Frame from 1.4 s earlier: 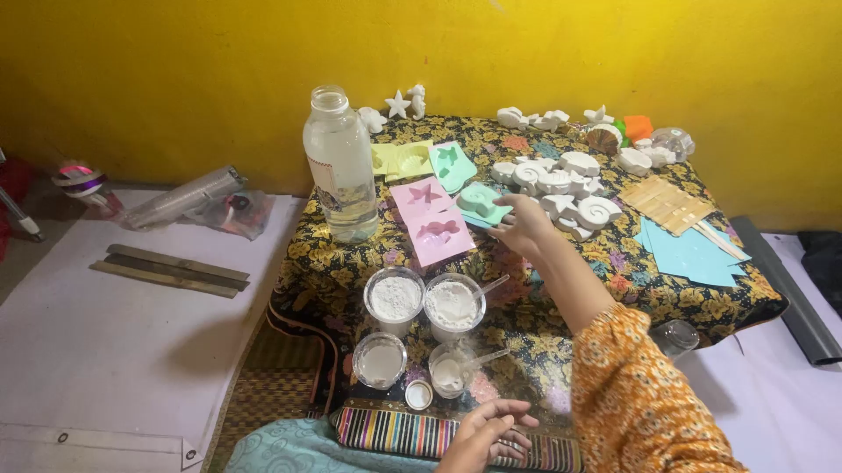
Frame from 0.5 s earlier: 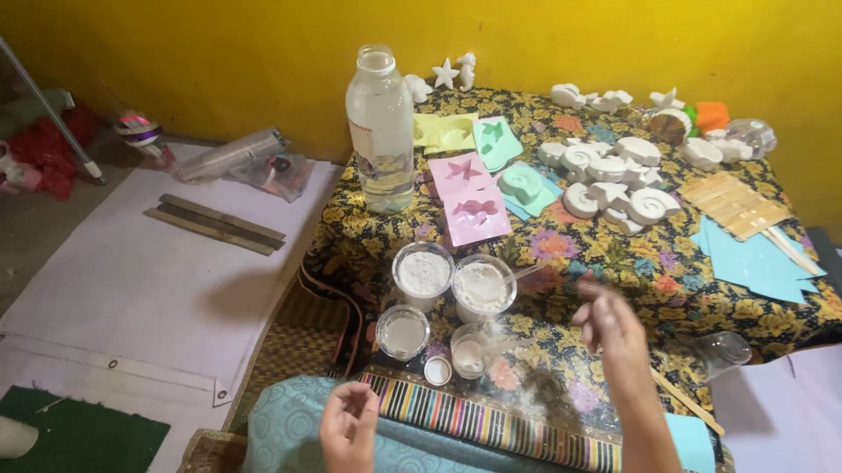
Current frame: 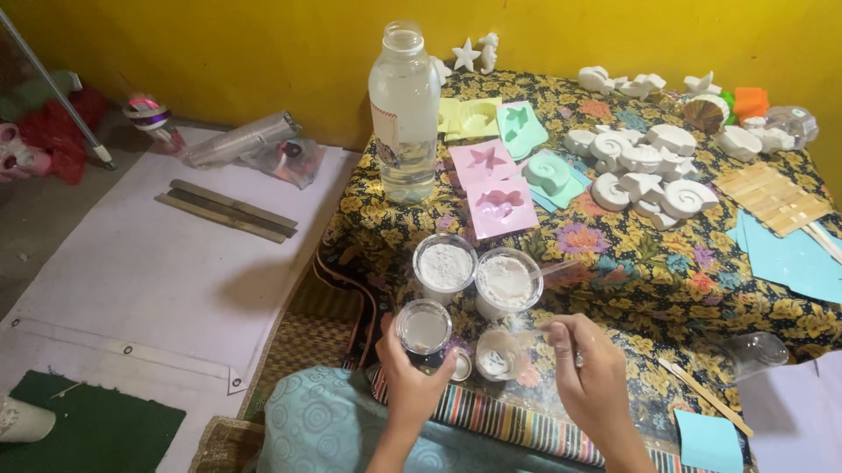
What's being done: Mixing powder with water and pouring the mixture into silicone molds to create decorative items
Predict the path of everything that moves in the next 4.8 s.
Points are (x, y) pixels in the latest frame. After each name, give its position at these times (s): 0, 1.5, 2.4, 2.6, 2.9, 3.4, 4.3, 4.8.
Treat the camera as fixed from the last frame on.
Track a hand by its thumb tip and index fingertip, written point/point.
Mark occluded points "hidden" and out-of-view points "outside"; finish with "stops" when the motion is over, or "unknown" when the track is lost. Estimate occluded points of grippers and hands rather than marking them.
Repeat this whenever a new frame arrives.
small clear plastic mixing cup: (499, 355) (501, 357) (511, 347) stops
clear plastic powder spoon: (553, 269) (545, 288) (548, 278) (550, 276) (546, 278) (546, 333) (539, 289) (543, 279)
small clear plastic spoon: (529, 335) (452, 330) stops
short wooden stirring stick: (513, 344) (437, 343) stops
left hand: (456, 355)/(397, 316) (517, 391)/(470, 336) (521, 375)/(493, 323) (526, 373)/(494, 314) (528, 362)/(493, 314) (529, 364)/(495, 318) (526, 369)/(477, 300) (531, 367)/(478, 305)
right hand: (551, 328)/(540, 328) (565, 286)/(554, 297) (599, 262)/(577, 274) (602, 259)/(578, 273) (615, 261)/(592, 275) (597, 317)/(578, 333) (562, 279)/(549, 295) (593, 264)/(572, 278)

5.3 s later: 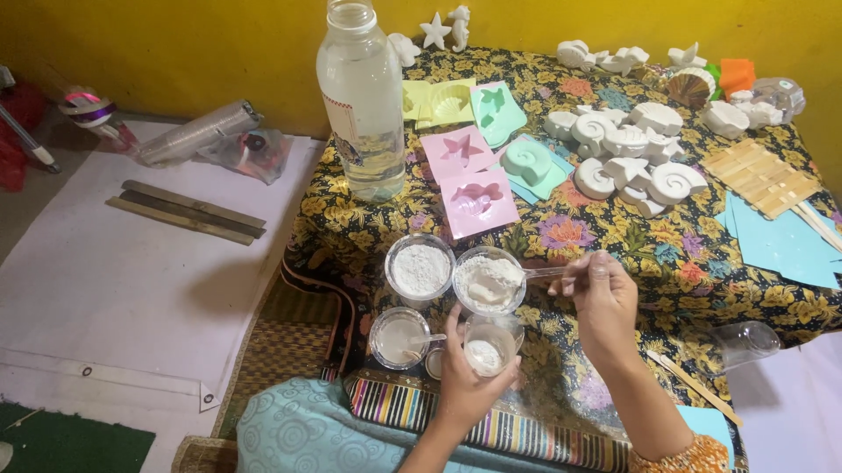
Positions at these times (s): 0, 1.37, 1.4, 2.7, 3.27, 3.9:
small clear plastic mixing cup: (488, 349) (490, 350) (490, 350) (487, 351) (487, 354) (490, 369)
clear plastic powder spoon: (531, 273) (516, 278) (516, 278) (532, 334) (527, 362) (515, 255)
left hand: (514, 362)/(455, 303) (509, 369)/(459, 303) (509, 368)/(459, 303) (509, 367)/(453, 304) (516, 376)/(460, 308) (519, 391)/(495, 340)
right hand: (600, 254)/(576, 270) (534, 275)/(523, 283) (536, 273)/(523, 284) (600, 316)/(577, 334) (559, 357)/(551, 370) (551, 209)/(570, 176)

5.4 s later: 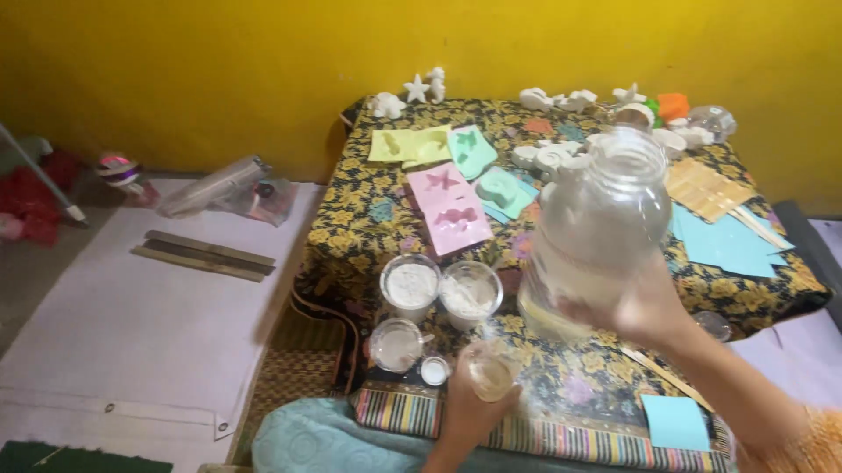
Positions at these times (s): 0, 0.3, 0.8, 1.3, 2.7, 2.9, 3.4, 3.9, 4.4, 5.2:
clear plastic water bottle: (595, 239) (652, 408) (642, 442) (639, 445) (655, 439) (670, 396) (444, 147) (372, 153) stops
white bottle cap: (434, 371) (434, 371) (434, 371) (434, 371) (434, 371) (434, 371) (434, 371) (434, 371) (434, 371) (434, 225)
small clear plastic mixing cup: (491, 372) (524, 379) (543, 381) (541, 389) (550, 384) (533, 383) (510, 373) (504, 374) (503, 374) (454, 431)
left hand: (516, 391)/(489, 348) (554, 400)/(514, 341) (569, 415)/(531, 341) (564, 408)/(525, 348) (575, 411)/(539, 348) (555, 410)/(523, 350) (531, 395)/(500, 348) (524, 392)/(498, 345) (523, 392)/(498, 355) (482, 442)/(454, 399)
right hand: (561, 312)/(580, 221) (633, 457)/(646, 360) outside/(624, 406) outside/(628, 409) (643, 461)/(629, 385) (647, 423)/(641, 340) (415, 211)/(427, 144) (355, 188)/(384, 135) (374, 217)/(418, 150) (433, 388)/(424, 373)

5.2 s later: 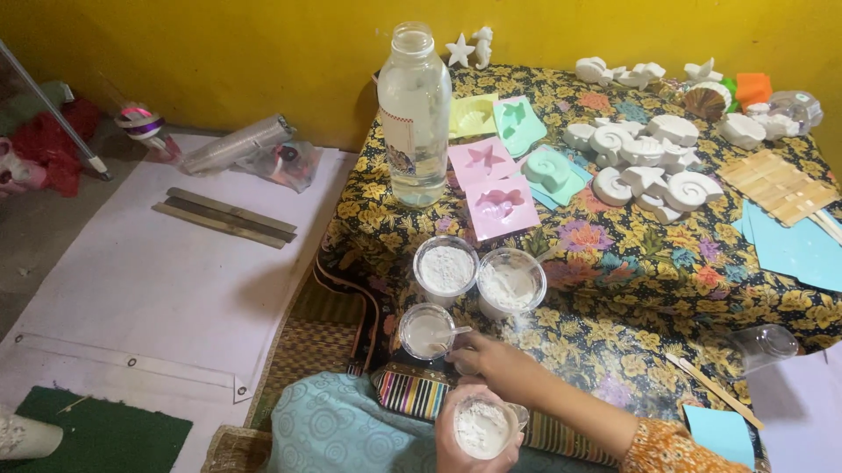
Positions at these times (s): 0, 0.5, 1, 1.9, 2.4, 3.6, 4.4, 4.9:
white bottle cap: (488, 209) (513, 40) (415, 26) (410, 32) (414, 41) stops
small clear plastic mixing cup: (485, 426) (509, 373) (536, 354) (527, 364) (518, 365) hidden (518, 377) (530, 386)
short wooden stirring stick: (441, 347) (441, 347) (441, 347) (441, 347) (441, 347) (441, 331) (532, 394) (542, 385)
left hand: (515, 440)/(487, 392) (535, 386)/(512, 354) (554, 366)/(533, 338) (533, 395)/(520, 330) (534, 388)/(509, 331) (524, 398)/(501, 356) (548, 397)/(510, 338) (543, 412)/(525, 341)
right hand: (462, 376)/(452, 359) (499, 71)/(513, 12) (411, 50)/outside (411, 39)/(411, 18) (464, 294)/(462, 249) (457, 333)/(461, 326) (548, 396)/(547, 390) (564, 404)/(558, 395)

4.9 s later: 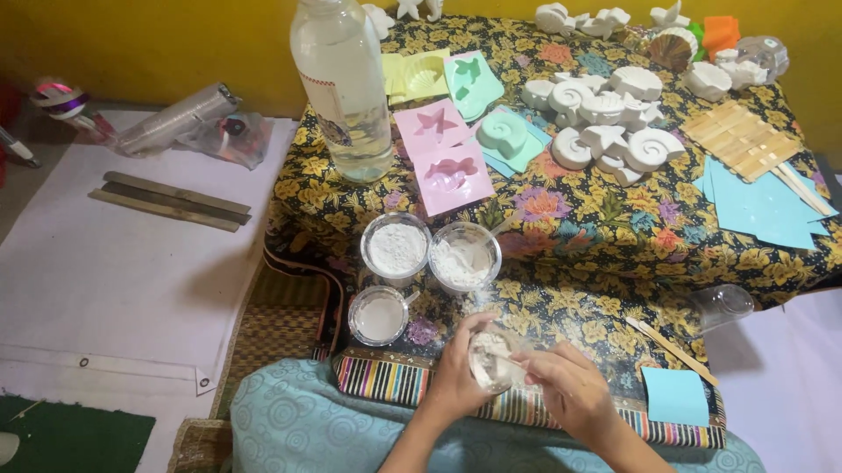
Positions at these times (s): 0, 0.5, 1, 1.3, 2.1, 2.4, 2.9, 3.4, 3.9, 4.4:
short wooden stirring stick: (507, 357) (510, 360) (508, 361) (507, 378) (507, 354) (507, 366) (511, 358) (515, 343) (534, 355) (534, 355)
left hand: (511, 382)/(491, 312) (516, 386)/(499, 315) (515, 388)/(495, 312) (509, 377)/(488, 311) (504, 361)/(493, 314) (514, 383)/(493, 316) (511, 382)/(494, 313) (521, 363)/(498, 317) (476, 402)/(457, 334) outside
right hand: (529, 373)/(523, 366) (525, 369)/(518, 364) (521, 372)/(516, 367) (527, 385)/(519, 377) (523, 352)/(513, 351) (535, 363)/(522, 366) (536, 357)/(526, 355) (539, 339)/(540, 331) (347, 127)/outside (326, 106)/(357, 21)

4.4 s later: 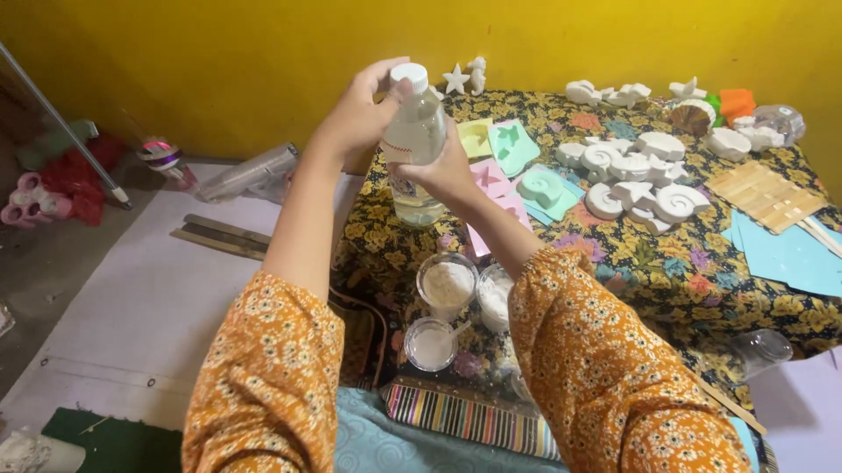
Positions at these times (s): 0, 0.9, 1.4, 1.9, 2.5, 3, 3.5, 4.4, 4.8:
clear plastic water bottle: (416, 148) (585, 281) outside outside outside outside (683, 425) outside outside
white bottle cap: (409, 78) (641, 134) (495, 459) (519, 436) (520, 432) (522, 442) (463, 385) (508, 432) (519, 441)
left hand: (415, 79)/(407, 60) (692, 204)/(645, 64) outside/(520, 461) (561, 461)/(518, 404) (537, 442)/(526, 400) (562, 448)/(522, 400) (458, 399)/(486, 363) (512, 449)/(510, 419) (519, 455)/(522, 423)
right hand: (393, 171)/(422, 108) (563, 353)/(581, 204) outside/(668, 424) outside/(622, 454) outside/(615, 436) outside/(622, 422) outside/(667, 386) outside/(618, 438) outside/(624, 421)

